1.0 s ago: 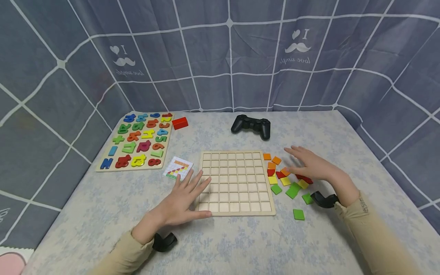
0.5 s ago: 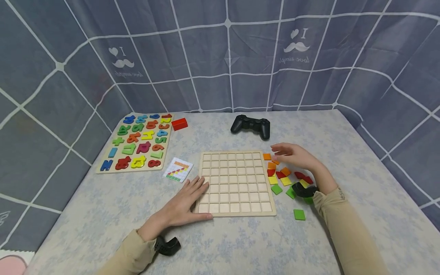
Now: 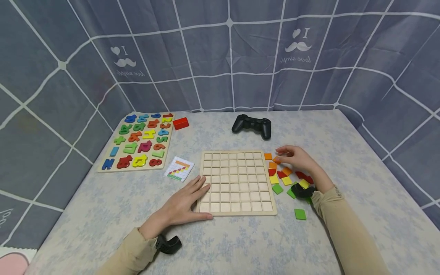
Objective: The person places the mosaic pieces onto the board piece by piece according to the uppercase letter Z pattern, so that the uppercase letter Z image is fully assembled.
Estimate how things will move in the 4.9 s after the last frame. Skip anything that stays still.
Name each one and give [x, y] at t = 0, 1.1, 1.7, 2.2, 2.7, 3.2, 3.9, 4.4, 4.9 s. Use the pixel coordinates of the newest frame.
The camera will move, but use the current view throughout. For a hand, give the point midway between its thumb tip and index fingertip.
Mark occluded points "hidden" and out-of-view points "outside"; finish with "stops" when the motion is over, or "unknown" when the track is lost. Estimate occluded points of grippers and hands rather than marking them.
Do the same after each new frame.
orange square tile: [277, 161] [277, 161] [278, 159] [233, 154] [215, 163] stops
right hand: [274, 155] [275, 160] [276, 161] [234, 153] [213, 161] [235, 144] [261, 140] [267, 144] [266, 150]

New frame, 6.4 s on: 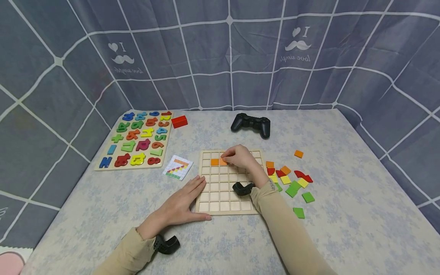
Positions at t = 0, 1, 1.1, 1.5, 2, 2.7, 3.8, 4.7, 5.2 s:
orange square tile: [298, 154] [298, 154] [298, 154] [298, 154] [298, 154] [299, 154] [232, 161] stops
right hand: [220, 159] [261, 143] [265, 141] [281, 139] [296, 138] [300, 148] [230, 158] [262, 156] [267, 160]

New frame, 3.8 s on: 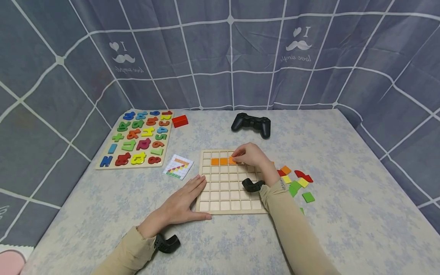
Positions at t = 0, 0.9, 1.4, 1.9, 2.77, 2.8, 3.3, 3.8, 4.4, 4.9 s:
orange square tile: [270, 164] [270, 164] [270, 164] [270, 163] [240, 161] stops
right hand: [230, 158] [262, 156] [267, 160] [267, 163] [238, 158] [239, 158] [268, 158] [278, 163] [284, 164] [284, 165]

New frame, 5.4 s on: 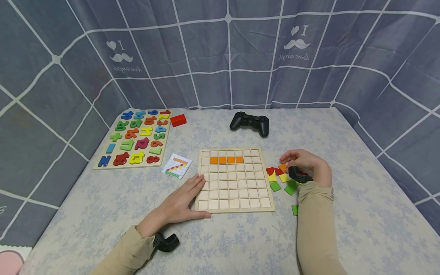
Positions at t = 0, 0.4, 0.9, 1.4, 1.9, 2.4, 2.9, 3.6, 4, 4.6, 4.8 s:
orange square tile: [283, 167] [270, 154] [248, 159] stops
red quarter-circle tile: [270, 170] [270, 170] [270, 170] [270, 170] [270, 170] [269, 170] [269, 165] [240, 167] stops
right hand: [281, 164] [267, 158] [246, 157] [260, 161] [264, 167] [266, 167] [264, 164] [239, 164] [240, 165] [241, 163] [247, 162]

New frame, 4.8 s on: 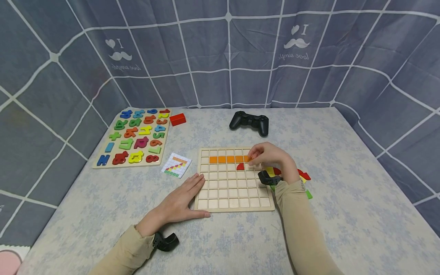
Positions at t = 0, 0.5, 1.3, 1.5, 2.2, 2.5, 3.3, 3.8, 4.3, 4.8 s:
yellow square tile: [269, 170] [269, 170] [269, 170] [269, 170] [268, 168] [269, 160] [248, 166] stops
right hand: [247, 161] [260, 164] [265, 168] [266, 167] [265, 165] [267, 160] [248, 163] [261, 159] [267, 162] [269, 165]

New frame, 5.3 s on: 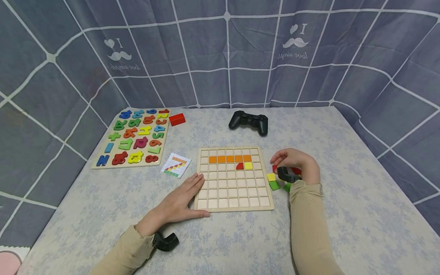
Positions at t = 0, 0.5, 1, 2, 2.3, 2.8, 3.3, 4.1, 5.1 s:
red quarter-circle tile: [275, 168] [273, 167] [274, 166] [234, 174] stops
right hand: [271, 167] [270, 167] [271, 167] [231, 171] [229, 173] [234, 165] [255, 152] [270, 168] [270, 176]

